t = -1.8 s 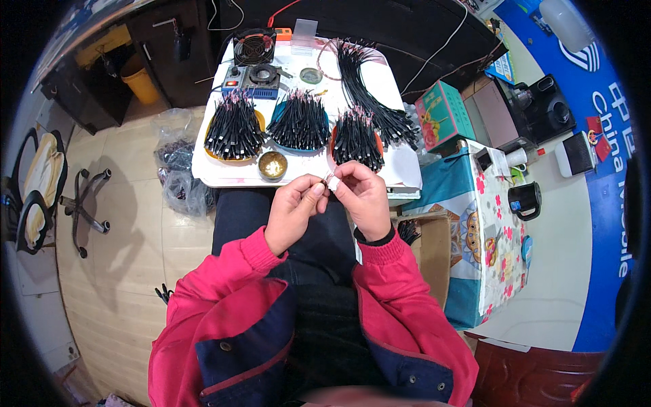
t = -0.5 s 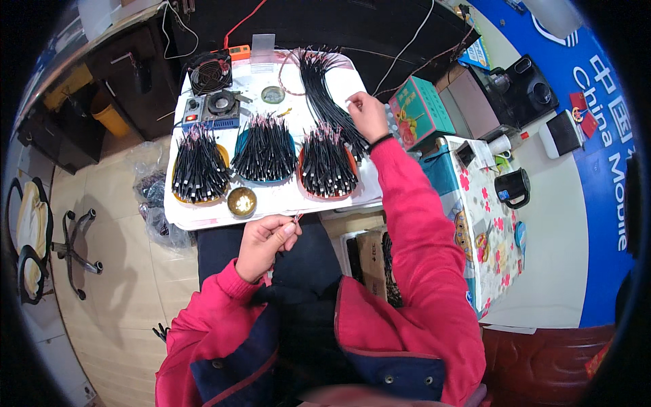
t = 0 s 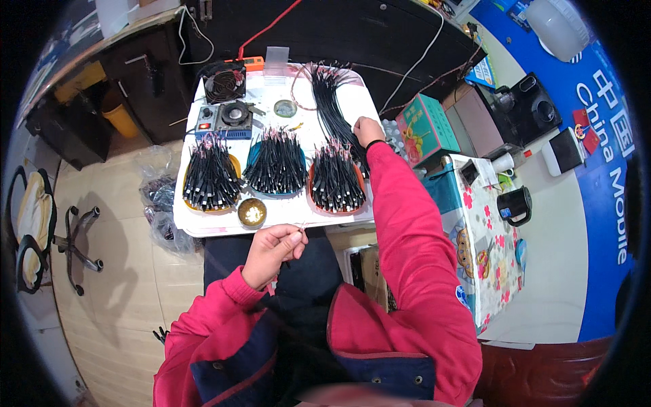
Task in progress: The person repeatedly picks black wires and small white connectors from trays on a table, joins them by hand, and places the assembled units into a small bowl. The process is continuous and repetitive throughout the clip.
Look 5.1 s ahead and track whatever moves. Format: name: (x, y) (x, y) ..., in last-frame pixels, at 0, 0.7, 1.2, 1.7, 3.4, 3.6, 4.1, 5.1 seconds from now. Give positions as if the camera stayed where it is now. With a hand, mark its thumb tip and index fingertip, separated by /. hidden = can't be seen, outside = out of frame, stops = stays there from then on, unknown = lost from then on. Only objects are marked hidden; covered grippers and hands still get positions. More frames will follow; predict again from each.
bunch of short black cables: (285, 258) (277, 262) (245, 244) (277, 291) (272, 294) (272, 300) (285, 266) (283, 267)
long black cable: (344, 120) (359, 93) (294, 277) (289, 242) (219, 279) (218, 282) (219, 276) (218, 269)
left hand: (297, 235)/(305, 240) (291, 233)/(301, 238) (230, 193)/(241, 195) (278, 253)/(290, 255) (276, 263)/(286, 266) (283, 271)/(292, 275) (284, 268)/(294, 271) (283, 267)/(288, 274)
right hand: (357, 125)/(358, 126) (374, 108)/(378, 111) (316, 294)/(316, 287) (305, 226)/(302, 215) (295, 262)/(291, 253) (299, 265)/(291, 254) (294, 259)/(287, 249) (295, 255)/(297, 259)

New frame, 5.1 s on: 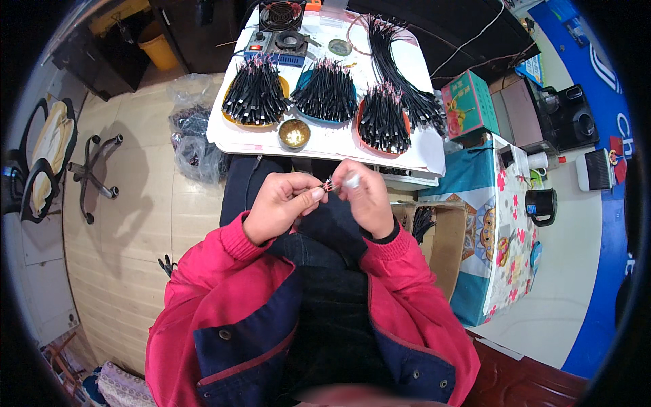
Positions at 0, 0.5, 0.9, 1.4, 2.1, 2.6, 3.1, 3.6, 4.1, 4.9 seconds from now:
bunch of short black cables: (321, 189) (318, 191) (325, 197) (327, 197) (329, 198) (326, 203) (322, 207) (322, 204) (324, 201) (326, 208)
long black cable: (249, 181) (248, 176) (246, 182) (240, 186) (238, 186) (241, 182) (246, 185) (249, 185) (305, 240) (300, 252)
left hand: (321, 189)/(325, 199) (317, 190)/(320, 203) (322, 202)/(324, 204) (321, 204)/(323, 201) (324, 203)/(324, 197) (322, 201)/(327, 203) (317, 205)/(325, 205) (313, 203)/(323, 203) (321, 203)/(326, 199) (318, 206)/(327, 209)
right hand: (338, 177)/(337, 184) (342, 196)/(340, 176) (339, 201)/(341, 192) (343, 201)/(345, 190) (341, 202)/(343, 194) (345, 202)/(345, 195) (335, 207)/(338, 201) (338, 205)/(342, 195) (340, 204)/(339, 196) (340, 208)/(342, 201)

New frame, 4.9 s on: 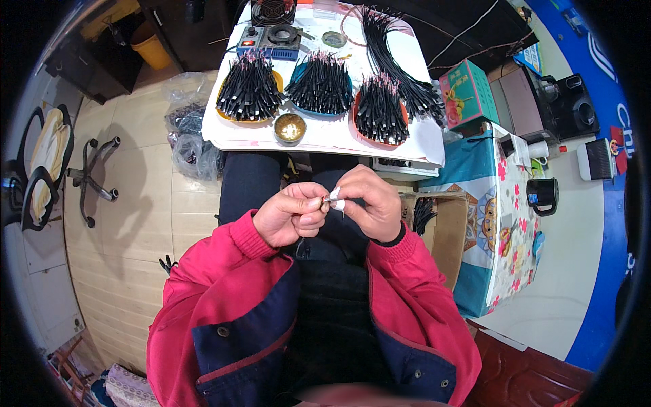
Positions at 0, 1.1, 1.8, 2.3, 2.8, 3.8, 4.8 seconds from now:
bunch of short black cables: (323, 202) (244, 136) (280, 103) (267, 29) (231, 33) (196, 56) hidden
left hand: (316, 200)/(324, 204) (287, 137)/(286, 135) (271, 110)/(275, 101) (268, 32)/(267, 29) (268, 38)/(267, 36) (191, 64)/(194, 63) (259, 244)/(242, 254)
right hand: (338, 202)/(339, 195) (294, 154)/(309, 123) (294, 152)/(307, 124) (295, 155)/(307, 126) (295, 157)/(306, 129) (346, 199)/(344, 182) (479, 257)/(469, 254)

